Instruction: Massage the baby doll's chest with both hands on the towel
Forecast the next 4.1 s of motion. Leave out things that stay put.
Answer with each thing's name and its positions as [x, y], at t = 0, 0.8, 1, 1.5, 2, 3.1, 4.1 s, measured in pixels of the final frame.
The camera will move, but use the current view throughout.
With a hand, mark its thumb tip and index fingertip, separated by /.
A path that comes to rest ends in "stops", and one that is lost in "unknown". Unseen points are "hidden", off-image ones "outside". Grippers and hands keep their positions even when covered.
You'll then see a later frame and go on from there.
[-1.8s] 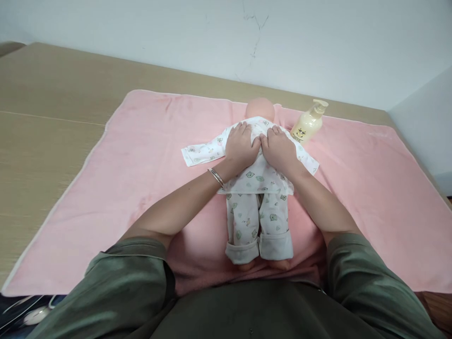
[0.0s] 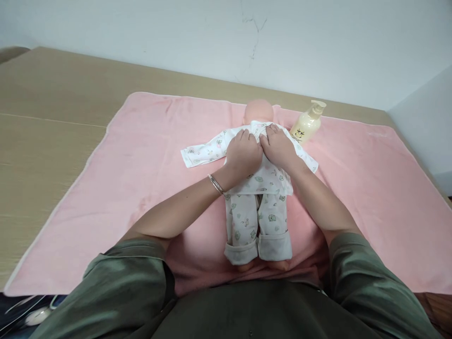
left hand: [257, 143]/[256, 142] [255, 136]/[251, 127] [252, 135]/[250, 128] [251, 136]/[249, 128] [252, 137]/[250, 128] [288, 81]/[307, 92] [270, 98]/[299, 106]
right hand: [262, 134]/[264, 128] [259, 138]/[262, 126] [264, 133]/[264, 116] [262, 133]/[260, 117] [259, 136]/[256, 124] [309, 104]/[308, 97] [286, 101]/[288, 87]

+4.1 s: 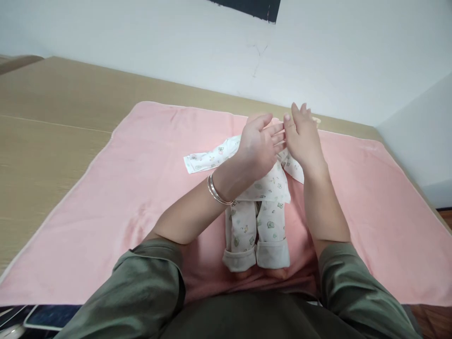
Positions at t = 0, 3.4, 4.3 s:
right hand: [285, 117]/[286, 104] [278, 143]/[267, 106] [255, 152]/[252, 139]

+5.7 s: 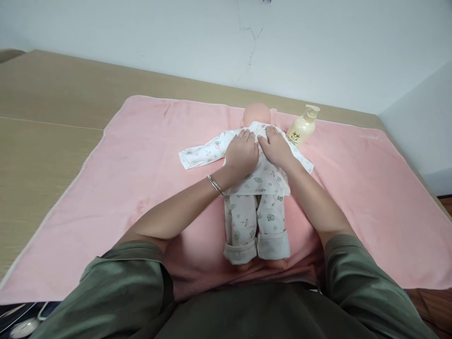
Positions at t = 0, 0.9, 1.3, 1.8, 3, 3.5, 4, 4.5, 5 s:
left hand: [255, 142]/[253, 134] [253, 139]/[246, 134] [253, 142]/[248, 138] [253, 141]/[254, 139] [245, 140]/[250, 130] [242, 138]/[248, 132] [242, 138]/[248, 133] [245, 133]/[252, 129] [278, 88]/[292, 92]
right hand: [259, 137]/[264, 128] [261, 141]/[263, 146] [259, 137]/[261, 136] [258, 138]/[258, 131] [255, 142]/[250, 129] [262, 133]/[258, 116] [253, 142]/[252, 129] [255, 141]/[259, 129] [309, 112]/[315, 92]

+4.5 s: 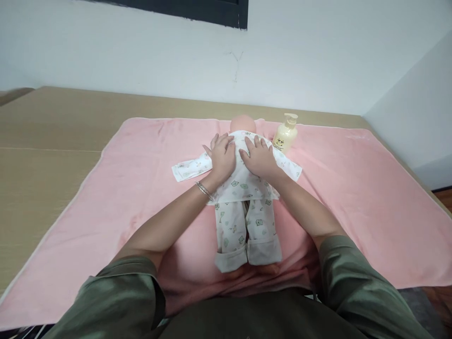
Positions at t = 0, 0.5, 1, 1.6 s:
left hand: [231, 143]/[238, 139] [256, 100]/[270, 103] [263, 106]/[277, 110] [240, 124]/[259, 119]
right hand: [241, 150]/[245, 138] [286, 119]/[291, 101] [283, 126]/[282, 111] [277, 127]/[280, 114]

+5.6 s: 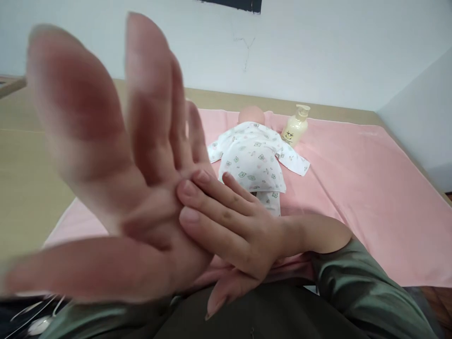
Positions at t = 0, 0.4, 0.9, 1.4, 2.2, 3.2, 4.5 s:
right hand: [194, 328]/[169, 226] [239, 130]/[237, 147] [247, 140]/[246, 129] [252, 141]/[249, 129] [253, 142]/[259, 131] [254, 137]/[258, 136] [255, 138]/[257, 129]

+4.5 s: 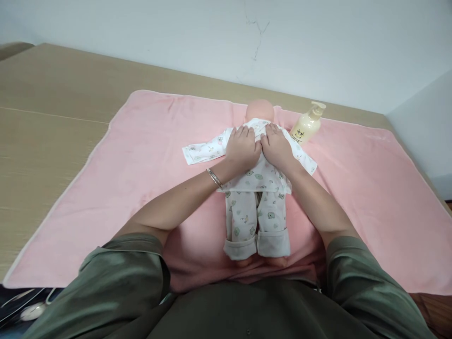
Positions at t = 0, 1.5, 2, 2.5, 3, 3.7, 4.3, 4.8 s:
right hand: [263, 135]/[266, 125] [262, 137]/[258, 132] [262, 136]/[263, 123] [262, 135]/[261, 125] stops

